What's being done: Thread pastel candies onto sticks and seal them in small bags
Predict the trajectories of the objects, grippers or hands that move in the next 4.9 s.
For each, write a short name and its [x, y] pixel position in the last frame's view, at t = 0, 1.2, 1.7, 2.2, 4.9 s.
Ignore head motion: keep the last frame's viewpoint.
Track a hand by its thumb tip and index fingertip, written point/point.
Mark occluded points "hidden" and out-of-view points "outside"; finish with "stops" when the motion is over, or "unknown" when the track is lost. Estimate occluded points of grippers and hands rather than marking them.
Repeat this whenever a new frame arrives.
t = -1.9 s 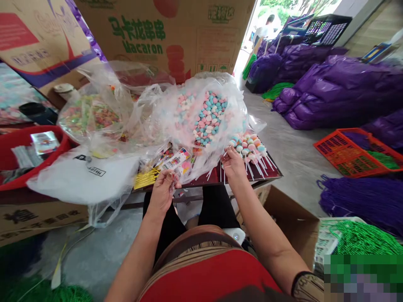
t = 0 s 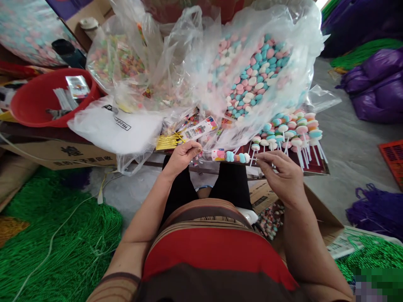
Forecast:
pastel candy skewer: [232, 157] [229, 155] [214, 154] [207, 158] [187, 167]
small clear printed candy bag: [213, 155] [211, 147] [203, 143] [186, 147] [151, 160]
left hand: [204, 149]/[202, 153] [198, 141]/[210, 134] [211, 156]/[215, 149] [191, 141]/[202, 147] [128, 143]/[159, 135]
right hand: [258, 159]/[252, 158] [245, 162]/[241, 162] unknown

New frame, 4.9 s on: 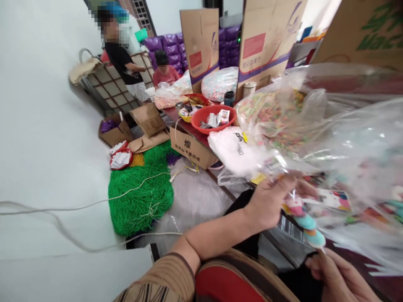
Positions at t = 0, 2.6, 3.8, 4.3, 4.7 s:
pastel candy skewer: [305, 221] [312, 213] [324, 221] [338, 221] [330, 224]
small clear printed candy bag: [286, 191] [308, 190] [329, 196] [319, 190] [314, 195]
left hand: [292, 172]/[301, 176] [352, 217]/[330, 208] [334, 191]/[325, 174] [318, 170]/[314, 173] [314, 171]/[319, 175]
right hand: [313, 250]/[311, 246] [311, 247]/[301, 245] [331, 251]/[307, 247] [353, 262]/[332, 258] [353, 265]/[323, 265]

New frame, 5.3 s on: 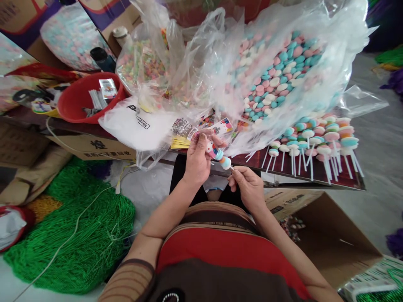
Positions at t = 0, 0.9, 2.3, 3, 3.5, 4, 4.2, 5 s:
pastel candy skewer: [218, 154] [219, 150] [215, 157] [214, 156] [211, 153] [207, 155] [215, 156] [213, 149]
small clear printed candy bag: [200, 140] [209, 134] [206, 134] [199, 136] [200, 137] [196, 141] [208, 145] [209, 143]
left hand: [204, 127]/[210, 133] [210, 146]/[214, 138] [218, 141]/[217, 145] [201, 127]/[201, 130] [210, 144]/[211, 146] [193, 131]/[198, 126] [215, 143]/[216, 144] [215, 137]/[216, 138]
right hand: [233, 170]/[230, 173] [229, 172]/[222, 172] [222, 173]/[221, 176] [226, 171]/[225, 171] [223, 170]/[220, 171] [221, 173]/[216, 175] [222, 171]/[217, 174] [225, 167]/[221, 170]

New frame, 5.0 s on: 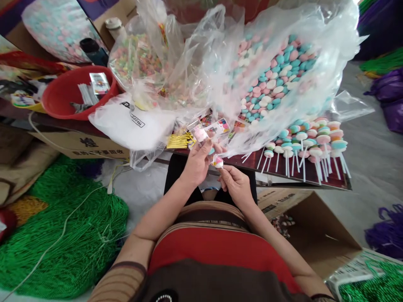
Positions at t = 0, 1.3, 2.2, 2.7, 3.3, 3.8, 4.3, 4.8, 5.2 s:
pastel candy skewer: [210, 151] [226, 137] [218, 141] [217, 141] [219, 140] [219, 140] [224, 143] [219, 142] [219, 142]
small clear printed candy bag: [206, 144] [226, 135] [218, 139] [218, 139] [220, 137] [220, 137] [225, 141] [219, 140] [219, 141]
left hand: [213, 139]/[213, 139] [228, 154]/[228, 155] [219, 149]/[214, 149] [213, 152]/[207, 148] [212, 151]/[211, 151] [217, 151]/[213, 147] [215, 155]/[219, 155] [222, 156]/[219, 153] [221, 157]/[217, 151]
right hand: [221, 168]/[217, 172] [220, 167]/[215, 169] [218, 153]/[217, 150] [219, 155]/[216, 157] [220, 156]/[219, 149] [223, 153]/[219, 153] [227, 157]/[222, 157] stops

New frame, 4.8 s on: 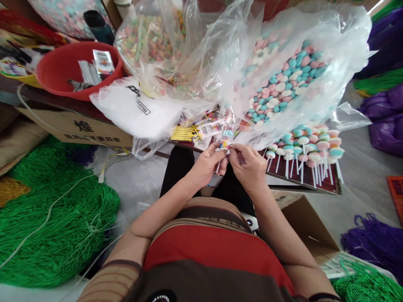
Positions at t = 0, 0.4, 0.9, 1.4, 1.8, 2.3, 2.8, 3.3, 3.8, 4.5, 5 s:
pastel candy skewer: [228, 136] [227, 136] [227, 139] [227, 142] [228, 135] [231, 138] [231, 138] [228, 138] [221, 141] [227, 138] [225, 138]
small clear printed candy bag: [229, 133] [228, 135] [227, 137] [228, 141] [228, 134] [231, 137] [231, 137] [229, 137] [221, 138] [228, 135] [225, 135]
left hand: [232, 149]/[226, 147] [228, 151]/[223, 145] [224, 153]/[223, 146] [224, 152]/[219, 145] [223, 151]/[220, 143] [222, 147]/[223, 146] [228, 150]/[227, 142] [225, 150]/[225, 146] [217, 149]/[220, 154] [219, 152]/[219, 149] [216, 155]/[220, 158]
right hand: [233, 150]/[228, 148] [231, 151]/[226, 151] [228, 152]/[224, 151] [226, 156]/[222, 158] [231, 151]/[229, 148] [225, 154]/[225, 152] [230, 154]/[226, 152] [223, 162]/[220, 163] [213, 163]/[210, 161] [222, 161]/[217, 162] [223, 159]/[219, 153]

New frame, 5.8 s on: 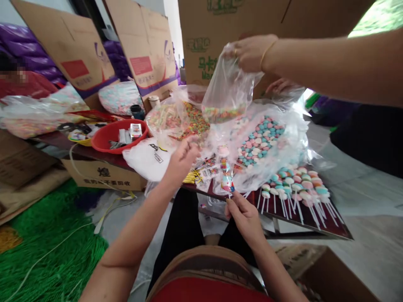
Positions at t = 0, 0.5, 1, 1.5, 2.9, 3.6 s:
pastel candy skewer: [227, 174] [216, 176] [220, 180] [212, 173] stops
small clear printed candy bag: [227, 172] [214, 174] [218, 178] [211, 171] stops
left hand: [199, 145]/[197, 138] [216, 162]/[217, 163] [222, 173]/[221, 173] [211, 161]/[211, 160] [208, 160]/[215, 161] [209, 160]/[214, 165]
right hand: [228, 200]/[222, 190] [226, 200]/[225, 191] [234, 195]/[229, 198] [340, 142]/[343, 134] [227, 192]/[225, 196] [225, 198]/[220, 189]

